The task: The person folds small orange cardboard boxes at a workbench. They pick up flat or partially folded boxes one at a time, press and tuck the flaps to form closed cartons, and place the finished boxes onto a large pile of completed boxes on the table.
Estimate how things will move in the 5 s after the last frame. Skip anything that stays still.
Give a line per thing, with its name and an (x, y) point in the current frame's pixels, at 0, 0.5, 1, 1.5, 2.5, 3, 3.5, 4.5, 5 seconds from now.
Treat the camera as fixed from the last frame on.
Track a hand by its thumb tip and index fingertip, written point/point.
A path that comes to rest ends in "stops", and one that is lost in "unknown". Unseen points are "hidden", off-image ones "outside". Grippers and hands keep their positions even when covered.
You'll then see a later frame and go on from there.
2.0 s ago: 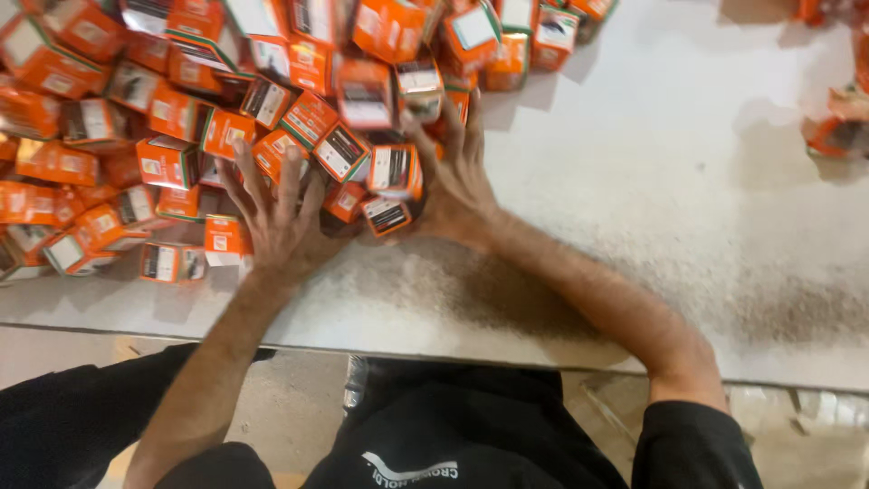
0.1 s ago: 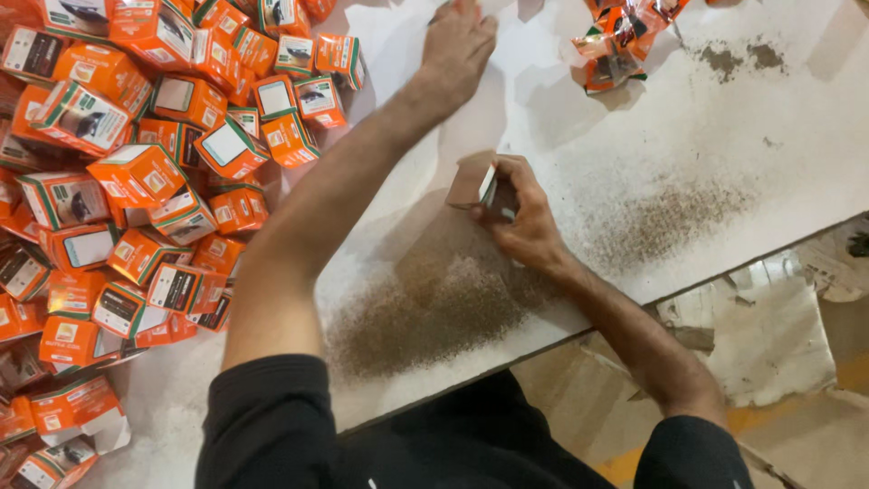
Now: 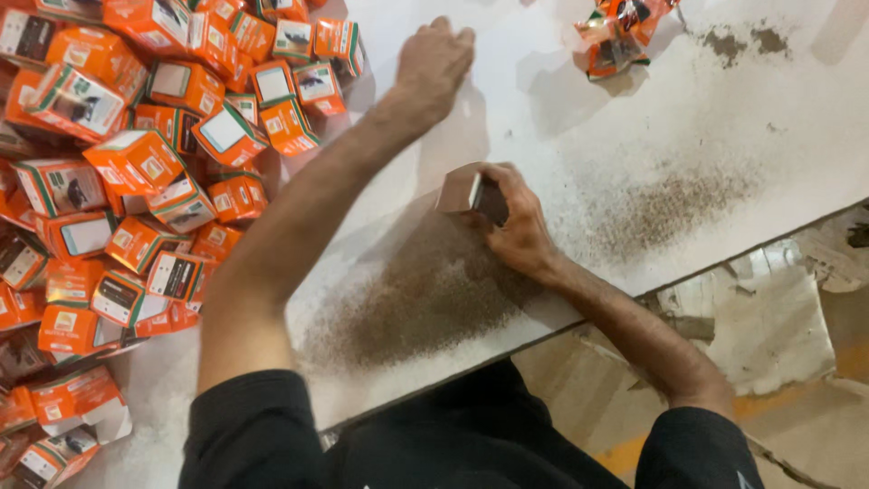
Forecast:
small orange cardboard box: (474, 194) (436, 223) (428, 217) (418, 225) (421, 234) (423, 238) (430, 239) (282, 179) (282, 179)
orange plastic packet: hidden (425, 262) (432, 229) (413, 221) hidden hidden hidden hidden hidden
left hand: (466, 61)/(466, 32) (438, 252)/(420, 249) (421, 232)/(415, 203) (412, 227)/(419, 207) (412, 239)/(421, 221) (415, 244)/(409, 238) (416, 241)/(415, 232) (465, 191)/(466, 163) unknown
right hand: (467, 215)/(476, 167) (444, 236)/(438, 201) (445, 232)/(431, 201) (442, 239)/(425, 213) (440, 239)/(443, 215) (442, 245)/(431, 191) (436, 249)/(426, 191) unknown

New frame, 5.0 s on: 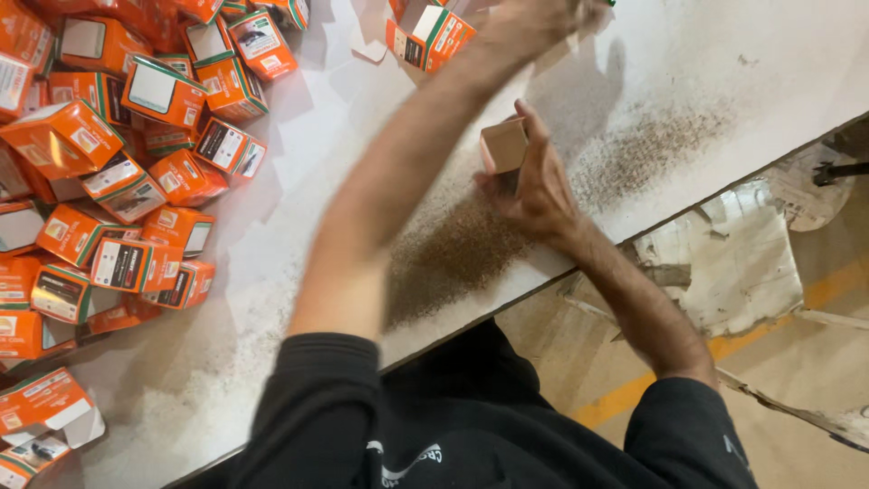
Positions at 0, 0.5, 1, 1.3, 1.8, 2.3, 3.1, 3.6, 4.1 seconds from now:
small orange cardboard box: (505, 149) (475, 183) (441, 192) (440, 193) (428, 186) (423, 194) (425, 203) stops
orange plastic packet: hidden (473, 78) (446, 192) (441, 196) (416, 182) (420, 183) hidden hidden hidden
right hand: (479, 168)/(528, 99) (470, 200)/(479, 157) (446, 219)/(442, 176) (441, 224)/(442, 175) (437, 221)/(449, 176) (433, 223)/(437, 187) (453, 217)/(461, 169) (445, 218)/(456, 173) (441, 221)/(448, 188)

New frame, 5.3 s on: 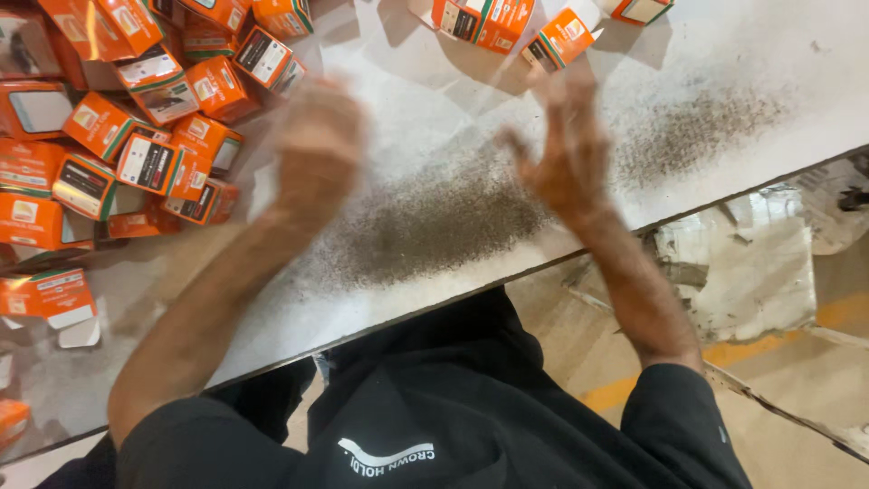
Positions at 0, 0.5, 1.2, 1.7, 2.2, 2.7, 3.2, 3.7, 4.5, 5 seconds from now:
small orange cardboard box: (323, 106) (274, 95) stops
small orange cardboard box: (561, 39) (522, 98) (466, 155) (460, 159) (453, 146) (451, 147) (462, 157) (462, 154) hidden hidden
small orange cardboard box: (483, 20) (483, 20) (483, 20) (483, 20) (483, 20) (483, 20) (483, 20) (483, 20) (450, 14) (552, 56)
orange plastic packet: hidden hidden (458, 212) (463, 170) (458, 152) hidden hidden hidden hidden hidden
right hand: (496, 120)/(545, 62) (503, 121)/(541, 52) (471, 178)/(483, 110) (459, 180)/(452, 123) (453, 181)/(481, 123) (473, 172)/(468, 133) (470, 174)/(480, 141) (471, 173)/(490, 135) (445, 42)/outside (509, 134)/(518, 64)

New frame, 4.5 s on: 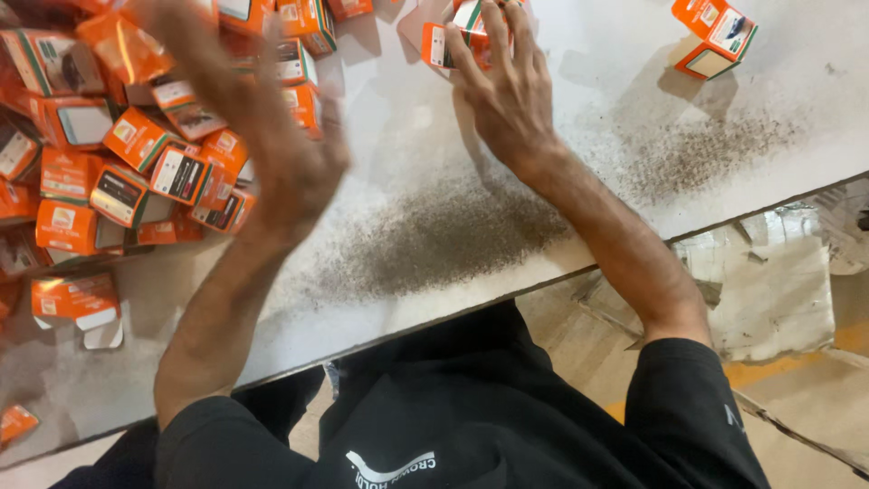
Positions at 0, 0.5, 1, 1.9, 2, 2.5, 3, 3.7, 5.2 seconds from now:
small orange cardboard box: (468, 38) (548, 100) (484, 152) (470, 152) (466, 148) (454, 147) (457, 155) (471, 159) (327, 57)
small orange cardboard box: hidden hidden (569, 76) (569, 76) (569, 76) (569, 76) (569, 76) (569, 76) (549, 148)
orange plastic packet: hidden hidden (460, 26) (456, 150) (455, 148) (451, 152) hidden hidden hidden
right hand: (461, 60)/(444, 8) (523, 149)/(531, 82) (479, 181)/(471, 125) (471, 184)/(468, 130) (478, 179)/(477, 125) (479, 180)/(459, 135) (475, 182)/(465, 157) (482, 187)/(496, 150) (562, 187)/(554, 125)

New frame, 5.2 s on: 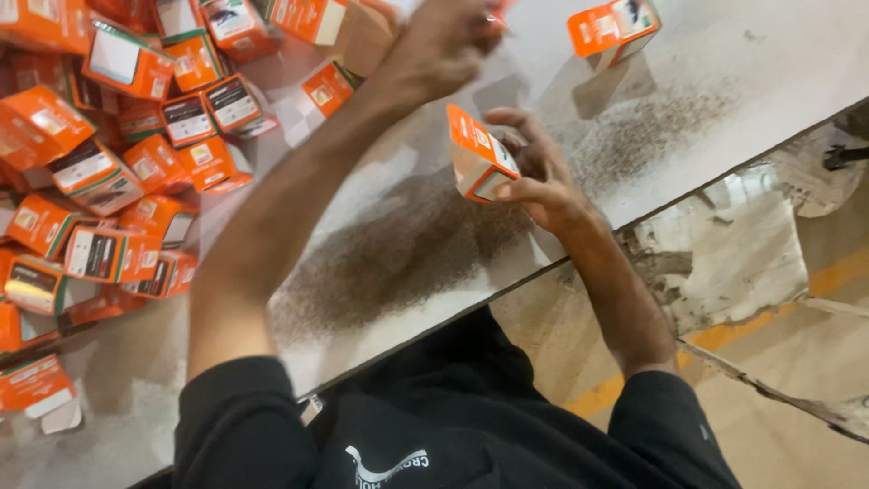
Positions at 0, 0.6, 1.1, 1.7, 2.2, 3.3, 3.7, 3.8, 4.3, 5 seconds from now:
small orange cardboard box: (482, 156) (431, 190) (418, 189) (415, 191) (417, 182) (414, 182) (399, 181) (395, 178) (397, 175) (406, 178)
orange plastic packet: (494, 18) (412, 211) (412, 193) (419, 198) (416, 185) (414, 187) hidden hidden hidden hidden
left hand: (481, 29)/(478, 18) (402, 227)/(399, 227) (426, 225)/(412, 195) (415, 216)/(399, 181) (415, 197)/(405, 169) (409, 183)/(407, 162) (401, 178)/(397, 156) (398, 184)/(394, 154) (400, 171)/(394, 157) (393, 207)/(394, 196)
right hand: (506, 190)/(491, 128) (441, 206)/(386, 173) (420, 218)/(401, 162) (429, 210)/(402, 161) (420, 205)/(400, 147) (413, 214)/(419, 137) (419, 204)/(418, 160) (430, 197)/(408, 157) (437, 186)/(408, 160) (426, 195)/(435, 176)

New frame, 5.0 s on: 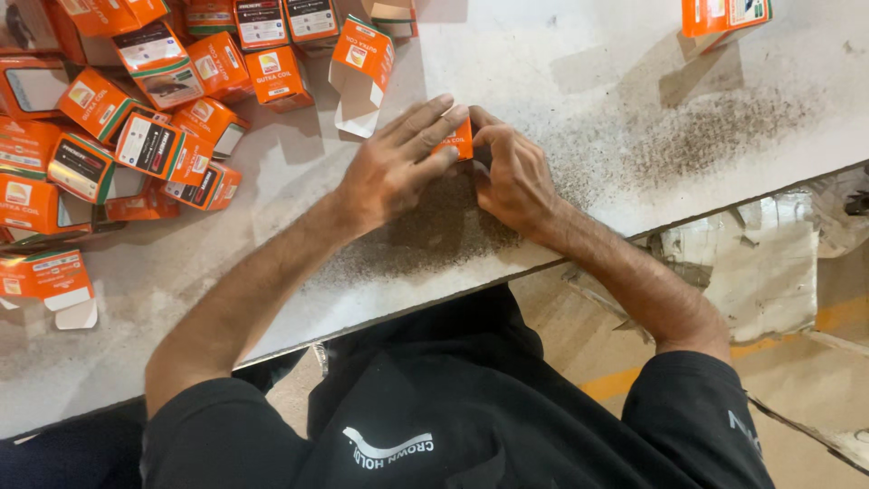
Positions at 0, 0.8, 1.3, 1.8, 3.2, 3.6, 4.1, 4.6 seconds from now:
small orange cardboard box: (361, 68) (406, 104) (433, 125) (456, 139) (441, 140) (431, 133) (430, 140) (445, 143)
left hand: (436, 166)/(442, 153) (334, 21)/outside unknown
right hand: (469, 162)/(486, 141) (370, 66)/(336, 51) (416, 171)/(424, 94) (458, 173)/(439, 125) (454, 169)/(452, 120) (448, 165)/(436, 125) (447, 172)/(449, 144) (456, 168)/(474, 136)

